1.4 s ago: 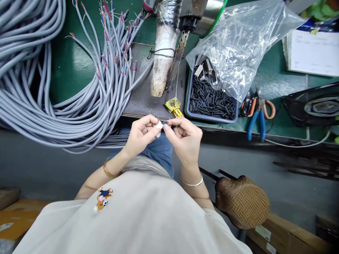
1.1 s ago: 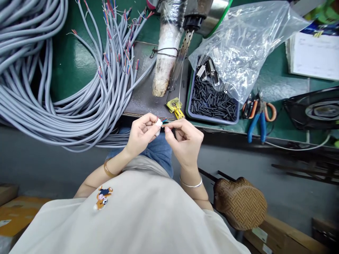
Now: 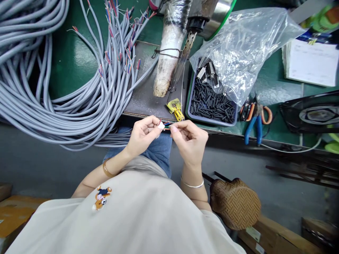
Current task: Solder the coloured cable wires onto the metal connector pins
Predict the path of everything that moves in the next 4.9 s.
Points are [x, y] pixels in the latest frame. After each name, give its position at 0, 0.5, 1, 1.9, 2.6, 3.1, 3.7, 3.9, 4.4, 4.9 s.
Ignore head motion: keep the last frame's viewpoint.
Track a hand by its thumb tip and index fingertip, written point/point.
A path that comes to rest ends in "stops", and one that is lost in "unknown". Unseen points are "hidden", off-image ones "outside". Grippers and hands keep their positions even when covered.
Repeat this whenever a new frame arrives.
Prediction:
grey cable with coloured wires: [162, 126] [188, 176] [149, 121] [154, 125] [158, 123] [158, 122] [163, 119] [163, 117] [164, 111] [164, 110]
metal multi-pin connector: hidden hidden hidden [212, 89] [165, 122] [174, 126] [173, 115] [172, 112] [172, 108] [173, 108]
left hand: [199, 126]/[188, 130] [217, 176]/[222, 191] [184, 124]/[176, 125] [190, 124]/[182, 126] [197, 125]/[189, 125] [195, 123]/[188, 124] [197, 117]/[192, 120] [196, 115]/[191, 118] [197, 110]/[190, 113] [194, 109]/[189, 113]
right hand: [201, 127]/[198, 130] [249, 118]/[253, 96] [259, 87]/[256, 87] [253, 92]/[253, 96] [204, 125]/[205, 129] [214, 127]/[220, 132] [208, 119]/[209, 123] [206, 117]/[208, 122] [207, 113]/[207, 118] [206, 113]/[206, 117]

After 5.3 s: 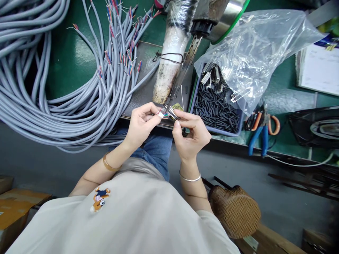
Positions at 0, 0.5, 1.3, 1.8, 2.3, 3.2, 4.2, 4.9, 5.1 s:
right hand: [204, 122]/[203, 127] [204, 123]/[203, 127] [202, 119]/[201, 123] [200, 124]/[200, 128] [202, 121]/[203, 125] [198, 119]/[200, 124] [199, 121]/[199, 125] stops

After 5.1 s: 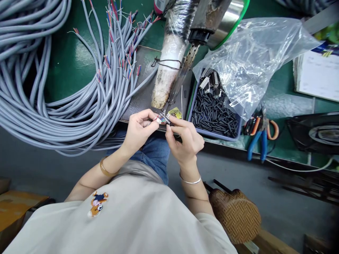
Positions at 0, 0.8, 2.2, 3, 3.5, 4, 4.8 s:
grey cable with coloured wires: [158, 121] [158, 129] [158, 119] stops
metal multi-pin connector: [165, 119] [167, 126] [166, 116] stops
thin solder wire: [182, 101] [192, 118] [181, 102] [181, 102] [180, 103] stops
left hand: [191, 122]/[186, 125] [196, 131]/[186, 129] [194, 121]/[186, 121] stops
right hand: [195, 126]/[195, 130] [232, 138]/[230, 132] [199, 127]/[200, 130] [199, 125]/[199, 128] [198, 127]/[197, 130] [197, 124]/[197, 128] [196, 125]/[195, 128]

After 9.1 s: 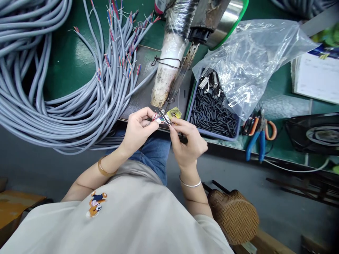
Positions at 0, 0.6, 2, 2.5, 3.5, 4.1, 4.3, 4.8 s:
grey cable with coloured wires: [157, 120] [159, 117] [159, 117] [156, 121] [160, 125] [158, 127] [158, 125] [158, 115]
thin solder wire: [179, 103] [181, 101] [179, 101] [176, 105] [180, 103] [195, 111] [180, 106] [185, 96]
left hand: [191, 122]/[185, 123] [193, 120]/[185, 120] [194, 119]/[184, 119] [196, 124]/[186, 124] [196, 128]/[188, 127] [195, 130]/[187, 129] [194, 127]/[186, 126] [194, 118]/[187, 119]
right hand: [199, 128]/[199, 128] [198, 123]/[198, 125] [194, 124]/[195, 127] [195, 124]/[195, 127] [203, 125]/[200, 124] [226, 130]/[228, 127] [215, 130]/[219, 125] [198, 123]/[197, 127]

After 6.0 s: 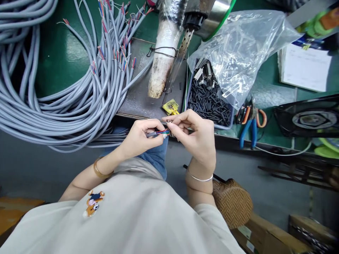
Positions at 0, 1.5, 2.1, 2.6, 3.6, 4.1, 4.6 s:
grey cable with coloured wires: [158, 133] [156, 127] [153, 124] [154, 121] [150, 124] [157, 124] [156, 116]
metal multi-pin connector: [166, 125] [164, 120] [166, 121] [160, 117] [160, 119] [163, 117] [163, 111]
left hand: [193, 138]/[193, 137] [190, 130]/[186, 129] [188, 123]/[182, 122] [190, 122]/[181, 122] [180, 126]/[177, 126] [194, 126]/[185, 126] [190, 116]/[184, 117]
right hand: [197, 124]/[204, 128] [240, 133]/[242, 117] [198, 124]/[200, 129] [196, 124]/[195, 128] [193, 130]/[193, 132] [195, 127]/[195, 131] [195, 119]/[195, 124]

